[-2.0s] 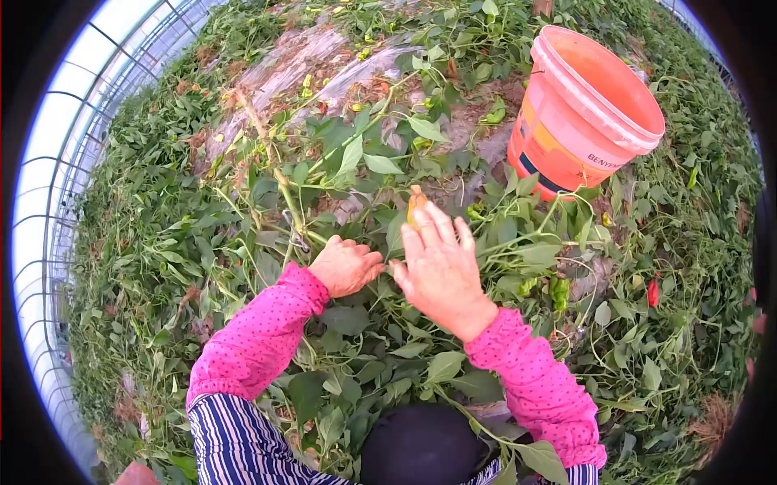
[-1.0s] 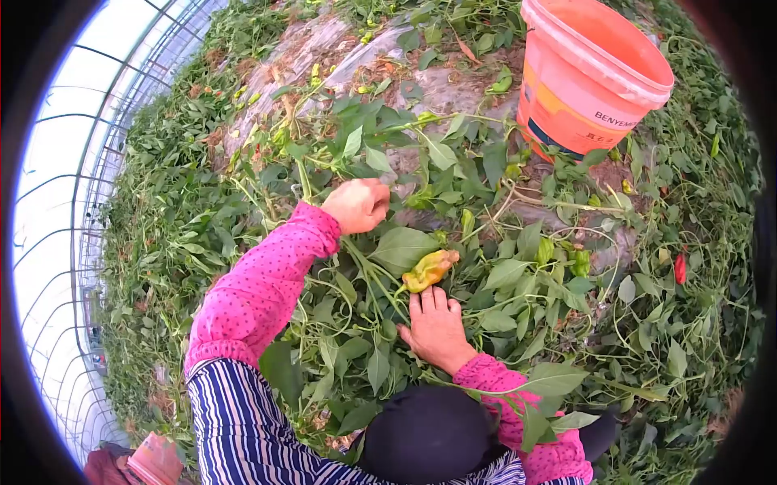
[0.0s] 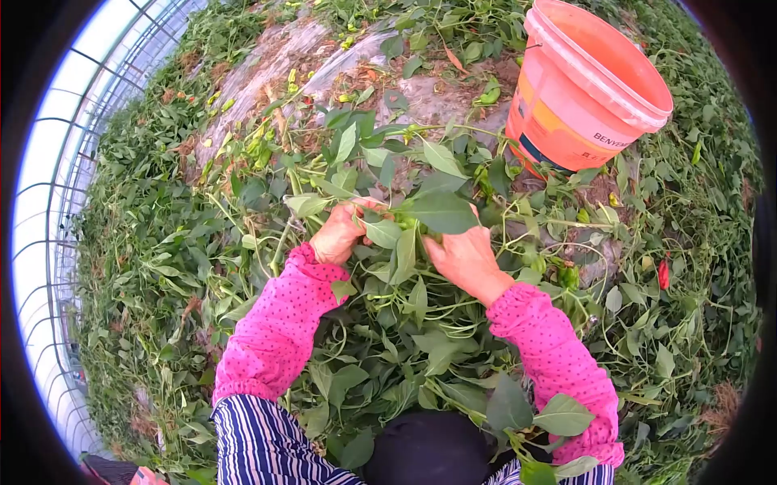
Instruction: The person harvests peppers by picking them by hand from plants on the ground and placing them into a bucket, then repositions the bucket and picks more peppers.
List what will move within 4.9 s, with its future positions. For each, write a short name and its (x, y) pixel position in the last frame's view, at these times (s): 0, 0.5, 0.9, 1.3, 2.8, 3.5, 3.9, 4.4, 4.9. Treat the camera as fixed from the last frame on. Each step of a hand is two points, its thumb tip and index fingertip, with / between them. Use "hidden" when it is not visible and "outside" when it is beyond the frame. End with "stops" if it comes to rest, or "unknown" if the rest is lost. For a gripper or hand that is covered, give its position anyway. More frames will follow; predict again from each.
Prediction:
leafy pepper plant with yellow pepper: (376, 261) (399, 246) (413, 253) (401, 265) (457, 275) (518, 320) (499, 303) (526, 312) (515, 312)
small green pepper: hidden (447, 202) outside hidden hidden hidden hidden hidden hidden
long green pepper: hidden hidden hidden hidden (545, 255) (538, 339) (531, 376) stops
tangled pepper plant with pale stems: hidden hidden hidden hidden hidden (627, 354) (627, 354) (629, 375) (621, 392)
left hand: (379, 221)/(385, 205) (389, 241)/(400, 221) (397, 266)/(401, 254) (393, 297)/(405, 279) (483, 215)/(521, 172) (446, 289)/(453, 273) (433, 284)/(446, 268) (455, 287)/(470, 273) (443, 289)/(453, 272)
right hand: (430, 242)/(430, 210) (434, 254)/(428, 240) (629, 10)/outside (498, 189)/(509, 192) (535, 202)/(525, 209) (537, 333)/(536, 326) (616, 333)/(627, 328) (620, 401)/(628, 390) (596, 453)/(598, 451)

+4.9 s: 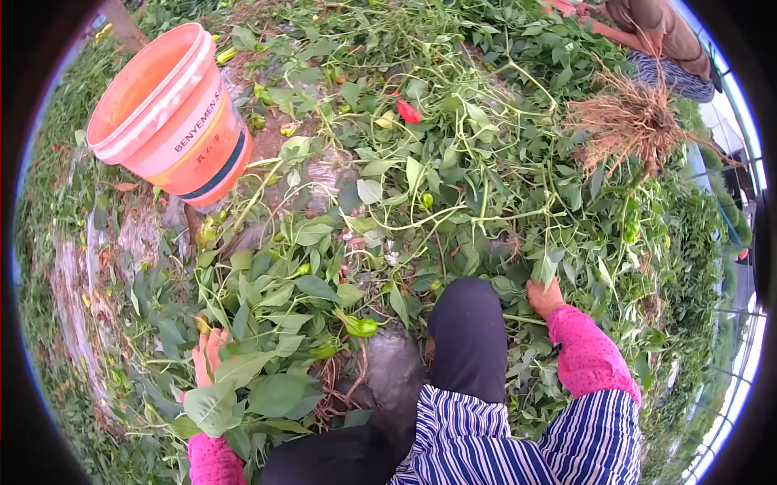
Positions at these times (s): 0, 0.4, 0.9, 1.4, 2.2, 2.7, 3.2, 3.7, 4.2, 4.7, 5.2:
tangled pepper plant with pale stems: (486, 224) (457, 192) (454, 186) (467, 204) (473, 204) (464, 220) stops
left hand: (231, 352)/(225, 335) (238, 351)/(228, 328) (239, 347)/(230, 327) (240, 349)/(231, 327) (239, 354)/(226, 331) (235, 350)/(226, 331) (223, 338)/(213, 315) (236, 372)/(220, 334) outside unknown
right hand: (531, 284)/(530, 281) (440, 206)/(444, 201) (443, 210)/(446, 201) (468, 257)/(463, 248) (478, 290)/(477, 271) (471, 276)/(463, 256) (614, 241)/(624, 243) (626, 277)/(629, 262) (572, 467)/(566, 457) unknown

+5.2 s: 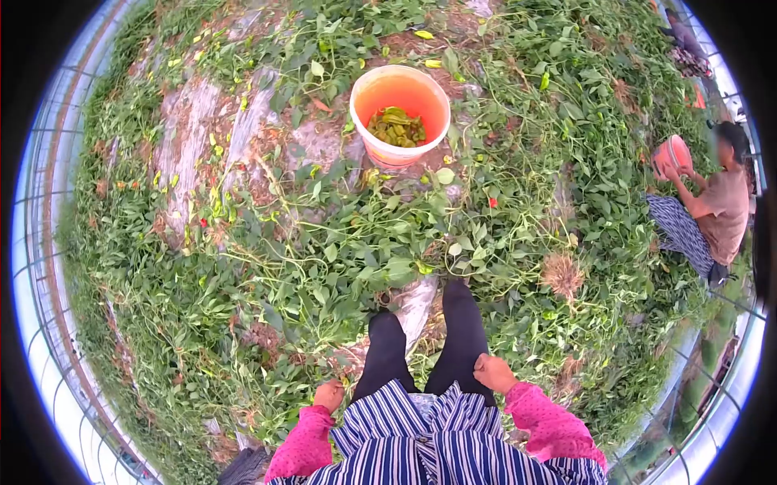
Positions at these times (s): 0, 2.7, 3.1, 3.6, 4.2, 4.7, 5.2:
orange plastic bucket: (399, 116) hidden (431, 30) outside outside stops

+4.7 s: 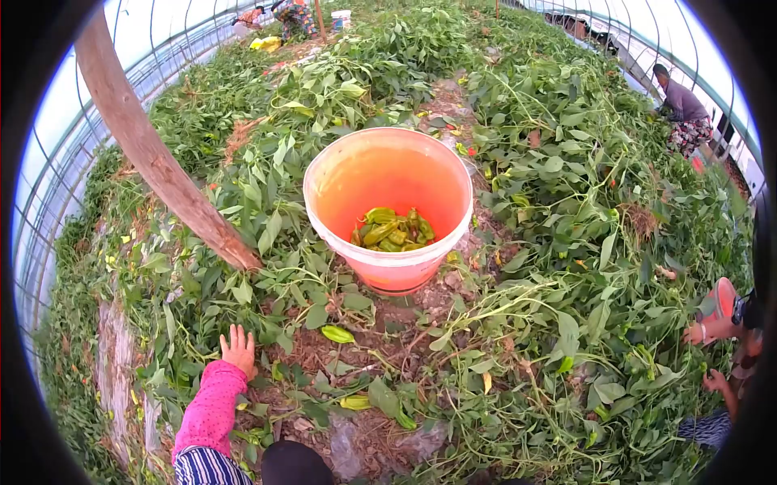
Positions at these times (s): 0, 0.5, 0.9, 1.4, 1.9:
left hand: (256, 370)/(248, 333) (237, 378)/(236, 379) (245, 381)/(246, 382) (260, 381)/(261, 378) (258, 378)/(259, 377)
right hand: (519, 473)/(522, 465) (492, 464)/(496, 457) (496, 458)/(502, 451) (503, 480)/(511, 471) (439, 430)/(445, 430)

